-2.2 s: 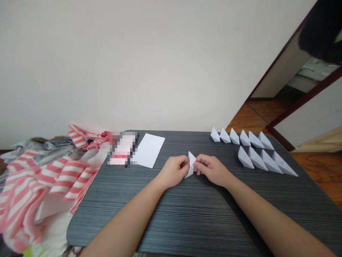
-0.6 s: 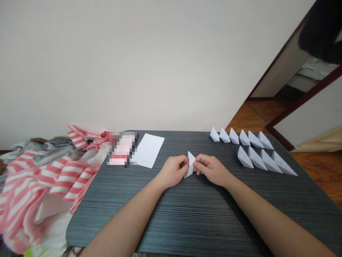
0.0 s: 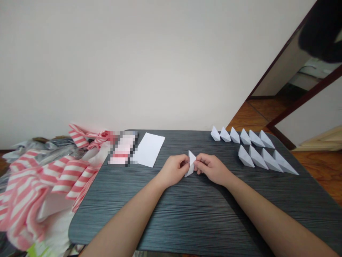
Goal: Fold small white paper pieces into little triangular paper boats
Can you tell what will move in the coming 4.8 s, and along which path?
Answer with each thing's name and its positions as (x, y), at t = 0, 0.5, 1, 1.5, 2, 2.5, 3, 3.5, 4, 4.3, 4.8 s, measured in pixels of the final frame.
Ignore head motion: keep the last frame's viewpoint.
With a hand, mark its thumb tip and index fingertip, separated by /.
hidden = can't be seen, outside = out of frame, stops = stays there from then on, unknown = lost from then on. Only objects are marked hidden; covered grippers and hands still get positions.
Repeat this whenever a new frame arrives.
white paper boat: (191, 163) (190, 162) (190, 161) (190, 159) (190, 160) (188, 158) (188, 159) (188, 158) (186, 156) (193, 164) (192, 154)
left hand: (188, 165)/(188, 169) (186, 162)/(189, 166) (186, 162)/(189, 166) (188, 160)/(191, 166) (188, 162)/(188, 169) (187, 161)/(188, 166) (187, 162)/(190, 165) (187, 162)/(190, 164) (185, 159)/(188, 160) (191, 163)/(193, 169) (180, 151)/(181, 149)
right hand: (196, 163)/(196, 168) (196, 165)/(195, 168) (196, 165)/(195, 168) (197, 164)/(194, 167) (196, 165)/(193, 166) (196, 162)/(193, 164) (196, 163)/(192, 164) (195, 163)/(192, 162) (197, 160)/(194, 159) (199, 162)/(193, 150) (201, 160)/(201, 160)

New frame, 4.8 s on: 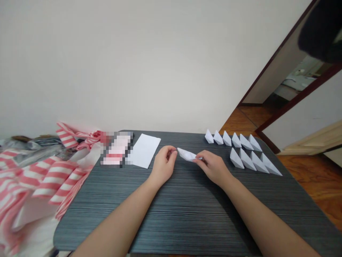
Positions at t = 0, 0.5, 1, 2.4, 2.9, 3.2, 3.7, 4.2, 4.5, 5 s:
white paper boat: (188, 156) (225, 145) (224, 157) stops
white paper sheet: (144, 151) (144, 151) (144, 151) (146, 146) (148, 147) (145, 144) (184, 156) (185, 162) (184, 166) (184, 163)
left hand: (176, 153)/(177, 151) (178, 157)/(179, 160) (178, 158)/(180, 160) (157, 154)/(150, 153) (154, 152)/(149, 153) (145, 148)/(142, 152) (176, 154)/(172, 161) (175, 156)/(178, 153) (170, 151)/(175, 152) (175, 157)/(174, 152)
right hand: (196, 162)/(196, 162) (229, 157)/(228, 153) (229, 167)/(228, 162) (192, 165)/(188, 166) (194, 165)/(190, 167) (194, 164)/(190, 166) (200, 157)/(194, 159) (196, 161)/(190, 158) (197, 163)/(187, 161) (197, 160)/(191, 153)

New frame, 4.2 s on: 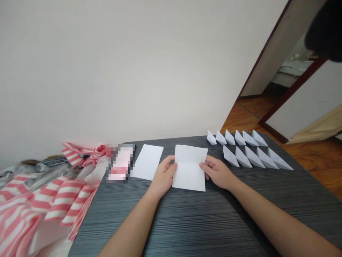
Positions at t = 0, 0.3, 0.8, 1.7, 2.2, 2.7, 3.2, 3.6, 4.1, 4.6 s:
white paper sheet: (190, 168) (189, 172) (189, 169) (188, 162) (188, 163) (188, 163) (188, 163) (191, 167) (192, 171) (193, 177)
left hand: (179, 163)/(182, 159) (173, 159)/(178, 159) (179, 164)/(177, 159) (181, 165)/(183, 167) (179, 164)/(183, 167) (180, 164)/(183, 165) (180, 165)/(183, 165) (183, 169)/(187, 169) (183, 171)/(186, 173) (185, 172)/(188, 175)
right hand: (201, 165)/(195, 163) (203, 167)/(192, 166) (202, 164)/(195, 157) (203, 161)/(199, 154) (202, 162)/(205, 171) (203, 164)/(207, 173) (203, 164)/(207, 172) (202, 162)/(204, 149) (200, 166)/(196, 160) (195, 172)/(192, 170)

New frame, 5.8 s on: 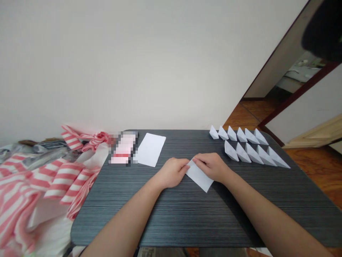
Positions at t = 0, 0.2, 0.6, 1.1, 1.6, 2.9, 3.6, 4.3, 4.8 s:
white paper sheet: (200, 176) (198, 173) (193, 167) (194, 164) (194, 163) (189, 154) (191, 159) (190, 161) (192, 165)
left hand: (189, 166)/(188, 174) (188, 164)/(190, 169) (185, 157)/(187, 159) (185, 156)/(186, 157) (185, 157)/(187, 159) (184, 154)/(185, 156) (186, 157)/(186, 161) (185, 157)/(187, 157) (183, 159)/(189, 161)
right hand: (195, 161)/(195, 167) (196, 159)/(196, 165) (197, 159)/(198, 166) (199, 157)/(200, 165) (201, 156)/(201, 164) (200, 156)/(200, 163) (199, 159)/(201, 167) (202, 158)/(194, 157) (202, 160)/(195, 160)

